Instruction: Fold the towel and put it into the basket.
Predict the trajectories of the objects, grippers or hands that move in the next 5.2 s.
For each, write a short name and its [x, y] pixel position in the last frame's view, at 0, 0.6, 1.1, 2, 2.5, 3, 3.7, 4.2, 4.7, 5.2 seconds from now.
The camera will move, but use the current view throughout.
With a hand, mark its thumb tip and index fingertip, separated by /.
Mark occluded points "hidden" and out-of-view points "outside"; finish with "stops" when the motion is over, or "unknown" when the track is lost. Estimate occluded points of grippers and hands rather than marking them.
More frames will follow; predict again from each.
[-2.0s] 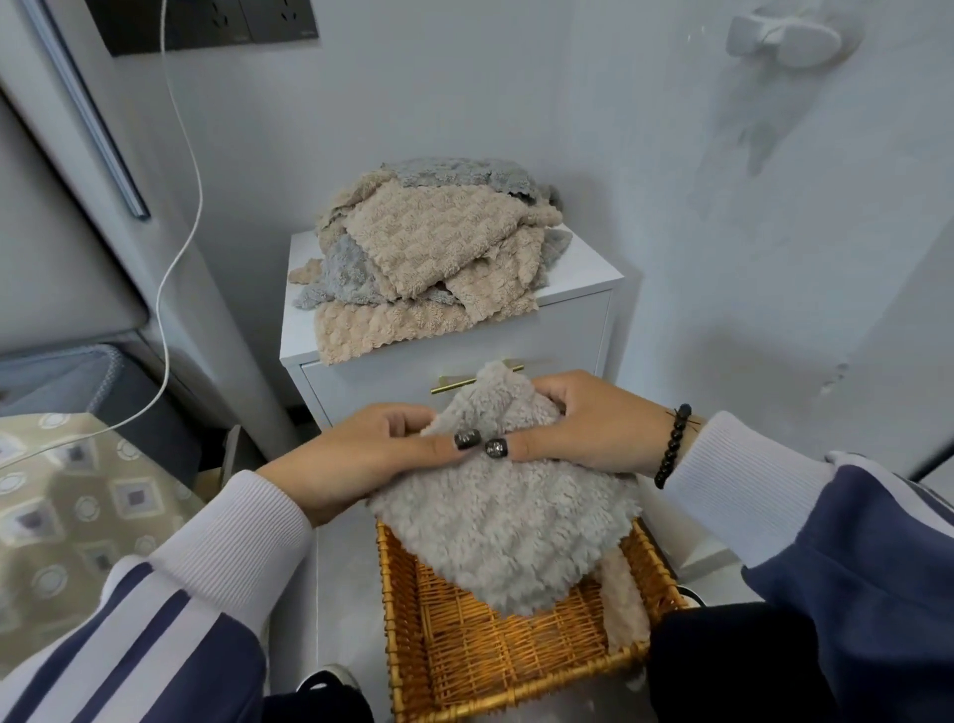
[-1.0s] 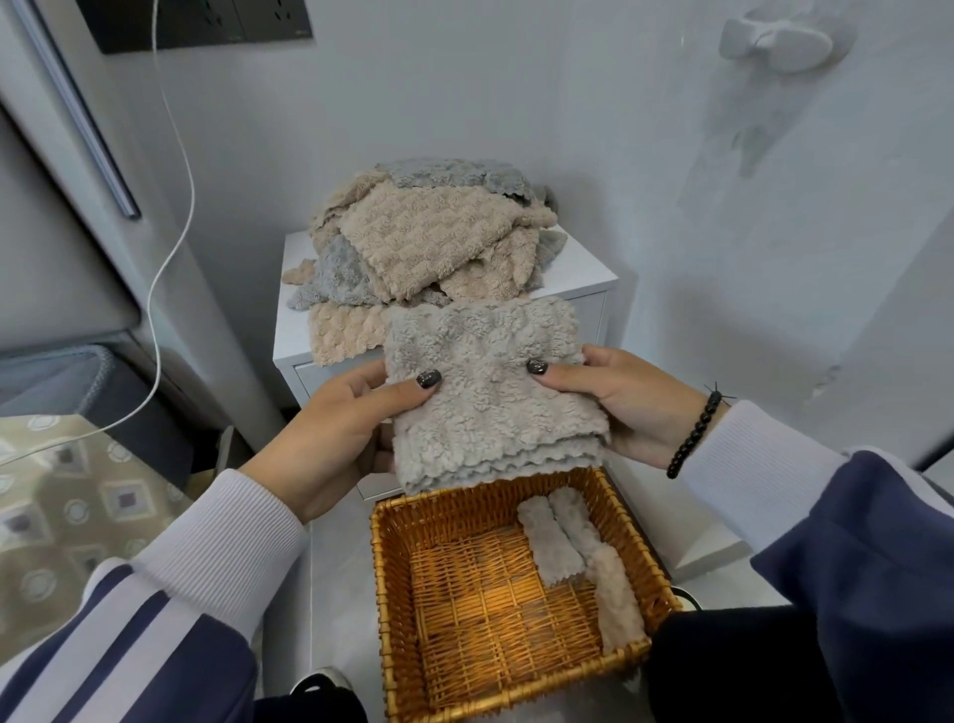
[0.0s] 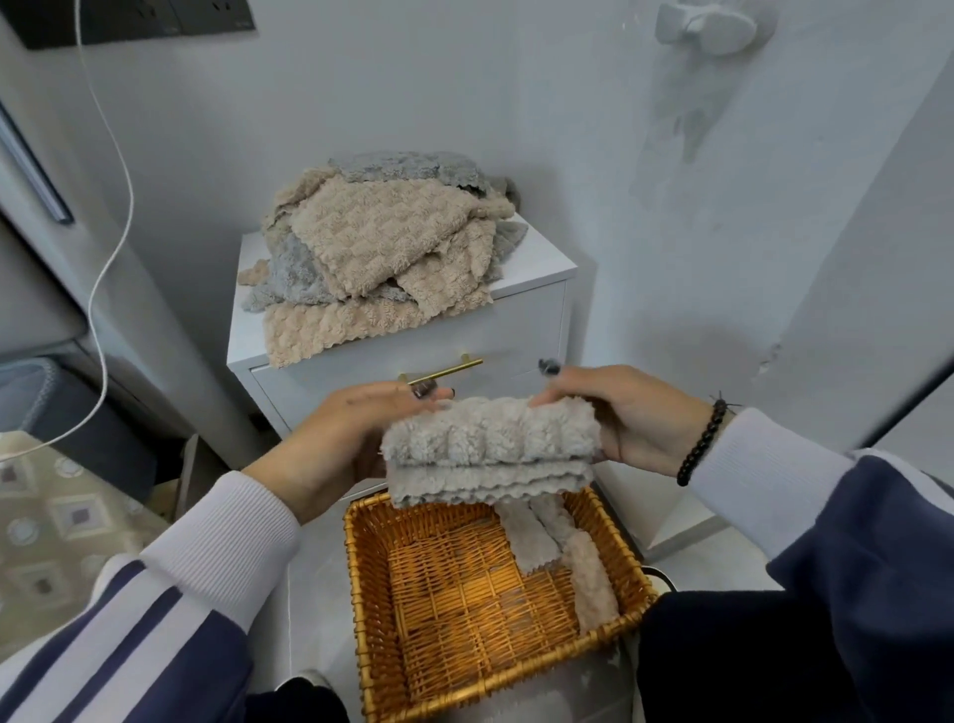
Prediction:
light gray textured towel: [492, 447] [530, 500] [530, 514] [462, 530] [498, 534] [512, 541] [499, 529] stops
left hand: [433, 412]/[455, 418] [512, 501]/[532, 440] [513, 514]/[489, 472] [456, 532]/[461, 530] [488, 502]/[494, 521] [506, 472]/[504, 495] [467, 474]/[468, 493] [447, 410]/[460, 427] [380, 336]/[407, 347] [316, 272]/[346, 272]
right hand: [531, 397]/[531, 422] [539, 554]/[520, 482] [525, 531]/[526, 520] [463, 547]/[464, 533] [487, 547]/[504, 525] [516, 555]/[529, 551] [523, 529]/[523, 529] [533, 433]/[528, 447] [474, 330]/[466, 331] [404, 207]/[408, 184]

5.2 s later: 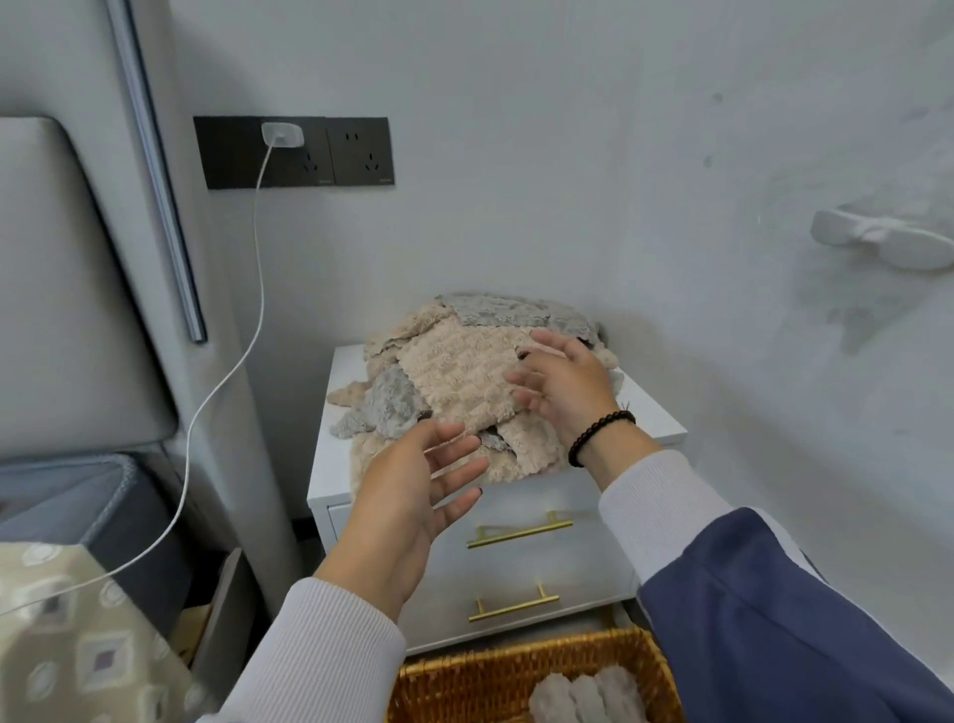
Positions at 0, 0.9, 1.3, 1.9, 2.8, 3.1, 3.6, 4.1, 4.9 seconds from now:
gray textured towel: [519, 313] [481, 298] [462, 290] [476, 446] outside [516, 688] [518, 619] [541, 648] [514, 720]
left hand: [436, 429]/[465, 430] [363, 428]/[404, 438] [395, 411]/[436, 425] [474, 473]/[479, 440] [514, 698]/[526, 690] [471, 603]/[464, 591] [389, 529]/[385, 521] [444, 562]/[457, 579] [481, 589]/[502, 590]
right hand: [523, 361]/[529, 338] [483, 298]/[484, 286] [488, 304]/[470, 282] [543, 588]/[511, 567] [556, 715]/[540, 661] [588, 654]/[654, 658] [673, 541]/[675, 537] [656, 546]/[618, 534] [557, 642]/[530, 645]

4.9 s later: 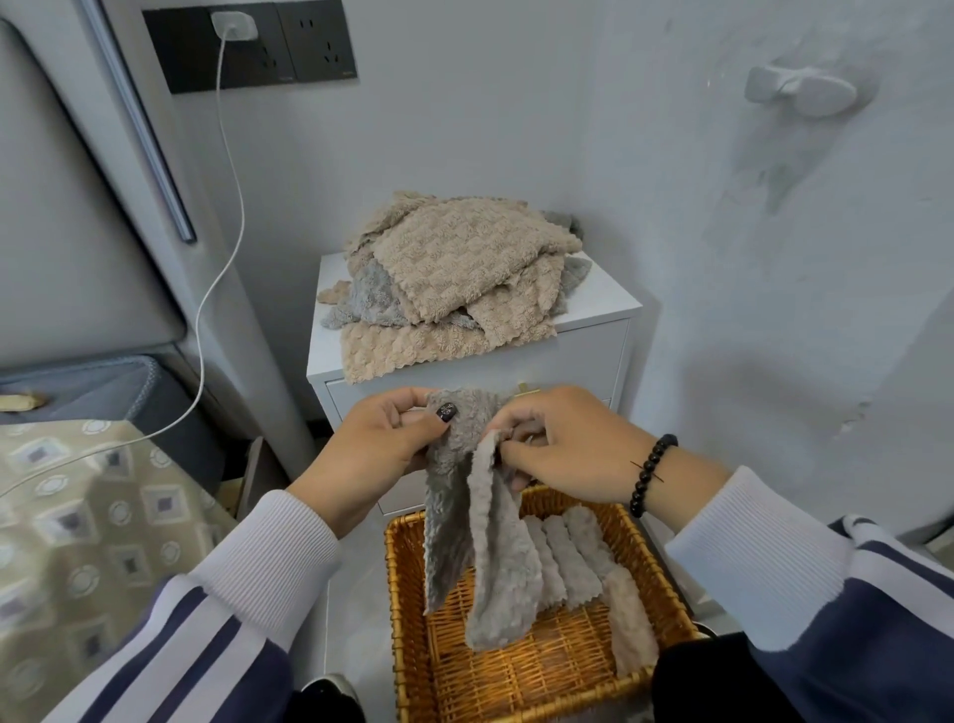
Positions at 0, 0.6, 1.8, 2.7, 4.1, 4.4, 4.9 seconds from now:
gray textured towel: [480, 514] [497, 506] [493, 472] [507, 529] [501, 434] [494, 419] [479, 424]
left hand: [444, 416]/[460, 414] [476, 430]/[503, 418] [416, 408]/[454, 387] [505, 431]/[508, 430] [426, 375]/[407, 359] [446, 378]/[427, 344] [450, 378]/[471, 371]
right hand: [500, 443]/[481, 448] [496, 420]/[522, 437] [531, 384]/[546, 379] [495, 408]/[510, 394] [583, 368]/[602, 374] [536, 375]/[557, 357] [478, 362]/[484, 343]

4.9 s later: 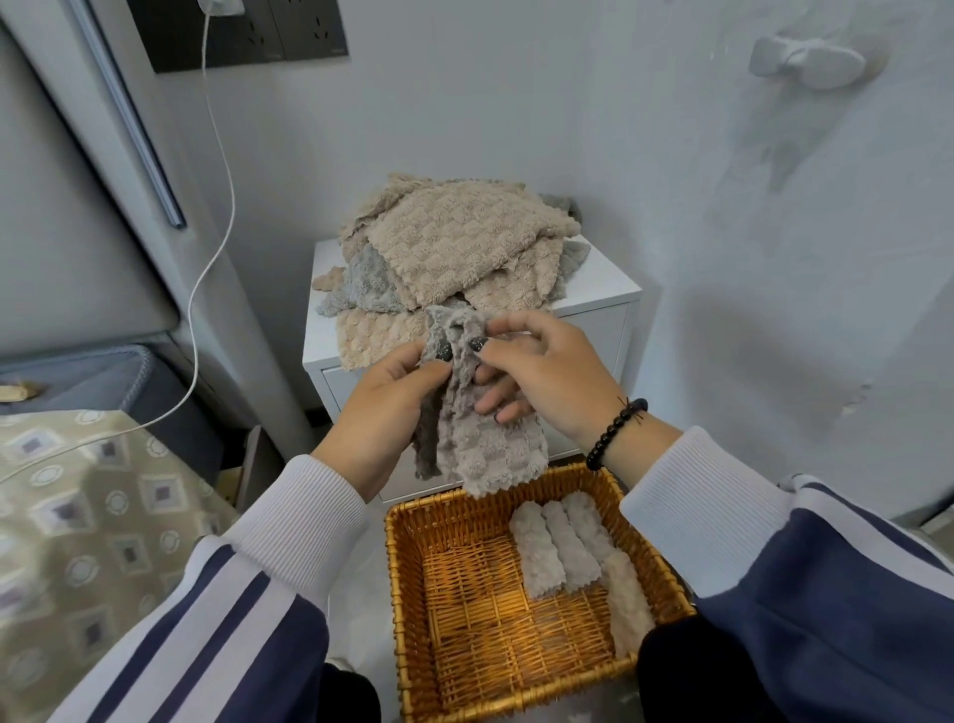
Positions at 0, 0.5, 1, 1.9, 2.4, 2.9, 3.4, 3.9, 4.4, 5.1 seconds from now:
gray textured towel: [477, 410] [490, 431] [502, 440] [510, 451] [492, 388] [510, 401] [518, 382] [523, 389] [499, 389] [521, 369]
left hand: [448, 363]/[469, 356] [463, 384]/[479, 364] [479, 391]/[499, 368] [505, 420]/[505, 371] [450, 367]/[448, 335] [482, 385]/[479, 370] [521, 406]/[506, 373] [497, 381]/[502, 376] [464, 345]/[508, 353] [506, 337]/[538, 348]
right hand: [476, 347]/[482, 327] [490, 350]/[472, 339] [507, 348]/[499, 345] [500, 341]/[503, 330] [518, 368]/[511, 372] [529, 379]/[550, 362] [559, 378]/[572, 343] [557, 387]/[561, 333] [531, 447]/[510, 353] [528, 396]/[554, 361]

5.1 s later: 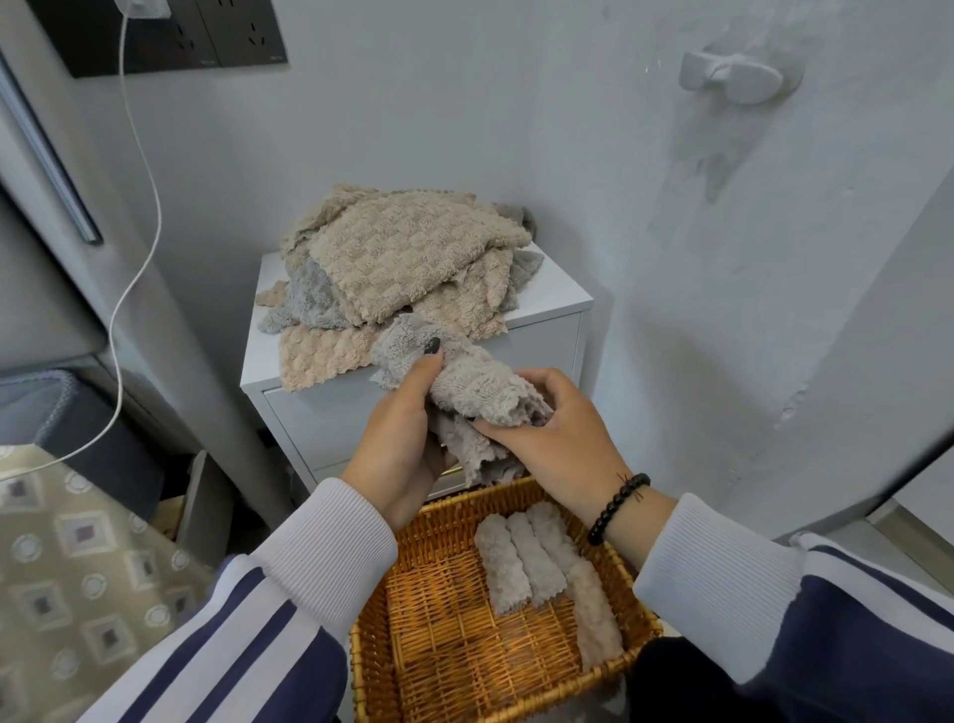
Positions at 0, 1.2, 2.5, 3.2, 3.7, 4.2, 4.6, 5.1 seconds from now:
gray textured towel: [462, 388] [464, 393] [450, 515] [452, 565] [469, 561] [483, 564] [483, 561] [473, 579]
left hand: [444, 355]/[480, 365] [420, 374]/[440, 380] [428, 488]/[437, 506] [440, 554]/[444, 557] [456, 554]/[464, 558] [468, 561]/[473, 563] [472, 565]/[485, 558] [447, 532]/[462, 533]
right hand: [468, 416]/[496, 378] [496, 404]/[471, 344] [446, 542]/[459, 517] [445, 584]/[458, 582] [467, 584]/[481, 576] [485, 579]/[515, 539] [484, 577]/[517, 539] [507, 542]/[525, 517]

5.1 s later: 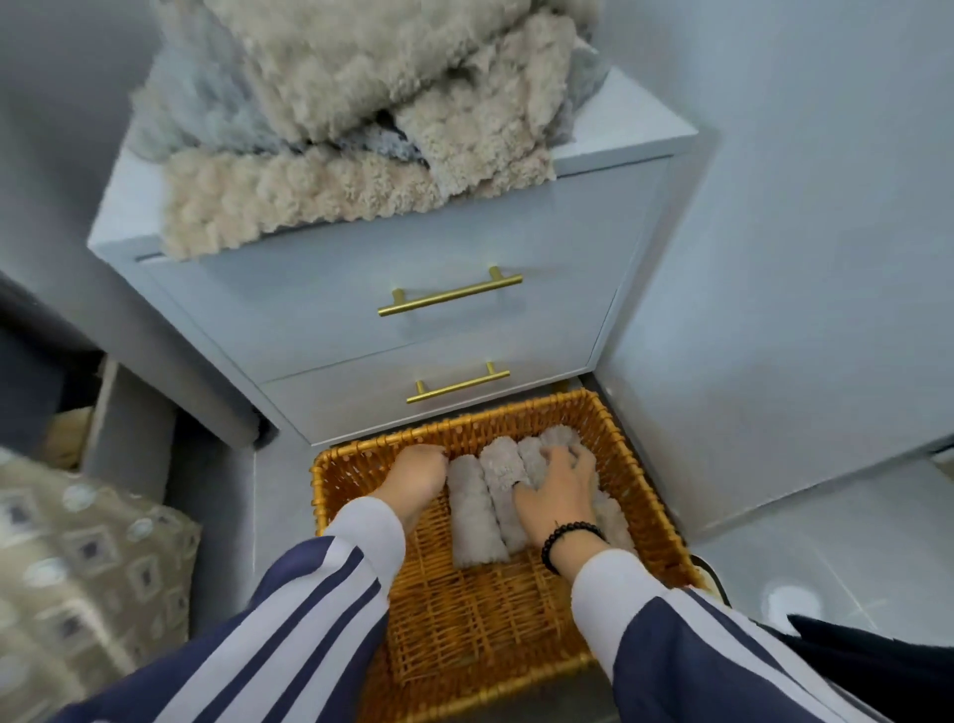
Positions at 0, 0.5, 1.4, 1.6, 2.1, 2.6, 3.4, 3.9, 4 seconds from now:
beige textured towel: [365, 45] [365, 45] [365, 45] [365, 45] outside outside [532, 199] [596, 433] [576, 421]
left hand: [443, 464]/[463, 467] [413, 391]/[435, 374] [154, 183]/[223, 163] [100, 127]/[170, 103] [75, 109]/[155, 93] [178, 110]/[254, 138] [524, 222]/[612, 171] [562, 292]/[666, 287] [555, 304]/[660, 305]
right hand: [519, 479]/[542, 447] [546, 346]/[563, 301] [365, 210]/[353, 167] [312, 140]/[302, 91] [328, 92]/[337, 54] [393, 97]/outside [685, 156]/outside [660, 250]/[647, 144] [659, 280]/[629, 164]

